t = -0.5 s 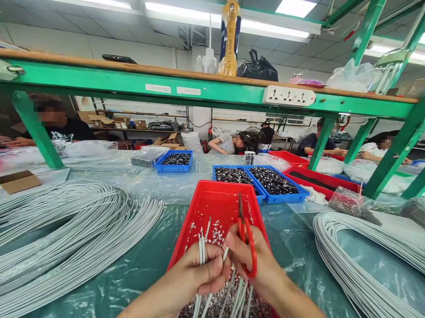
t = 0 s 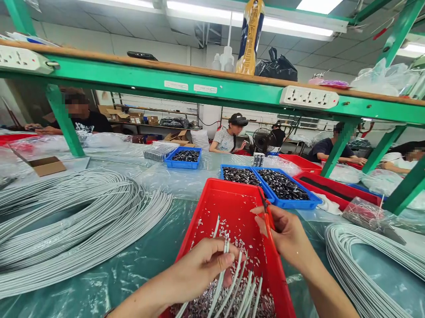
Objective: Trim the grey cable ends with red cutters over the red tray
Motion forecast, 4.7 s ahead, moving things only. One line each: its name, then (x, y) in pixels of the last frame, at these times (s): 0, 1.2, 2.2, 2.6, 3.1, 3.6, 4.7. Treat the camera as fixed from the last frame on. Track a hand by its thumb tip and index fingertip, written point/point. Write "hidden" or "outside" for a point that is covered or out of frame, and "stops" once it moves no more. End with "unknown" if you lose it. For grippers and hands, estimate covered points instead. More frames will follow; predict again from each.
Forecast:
red-handled cutters: (267, 215) (246, 252) (266, 246) (272, 250) (275, 254) (266, 255) (258, 256)
bunch of grey cables: (222, 267) (198, 258) (216, 279) (216, 279) (212, 286) (211, 281) (204, 277)
left hand: (239, 254)/(242, 260) (229, 236)/(220, 244) (241, 258)/(238, 280) (237, 259)/(232, 270) (239, 254)/(235, 275) (239, 258)/(225, 263) (230, 242)/(223, 247)
right hand: (252, 220)/(251, 214) (259, 268)/(241, 241) (236, 261)/(241, 258) (234, 265)/(238, 255) (237, 261)/(241, 264) (229, 264)/(241, 263) (273, 284)/(251, 242)

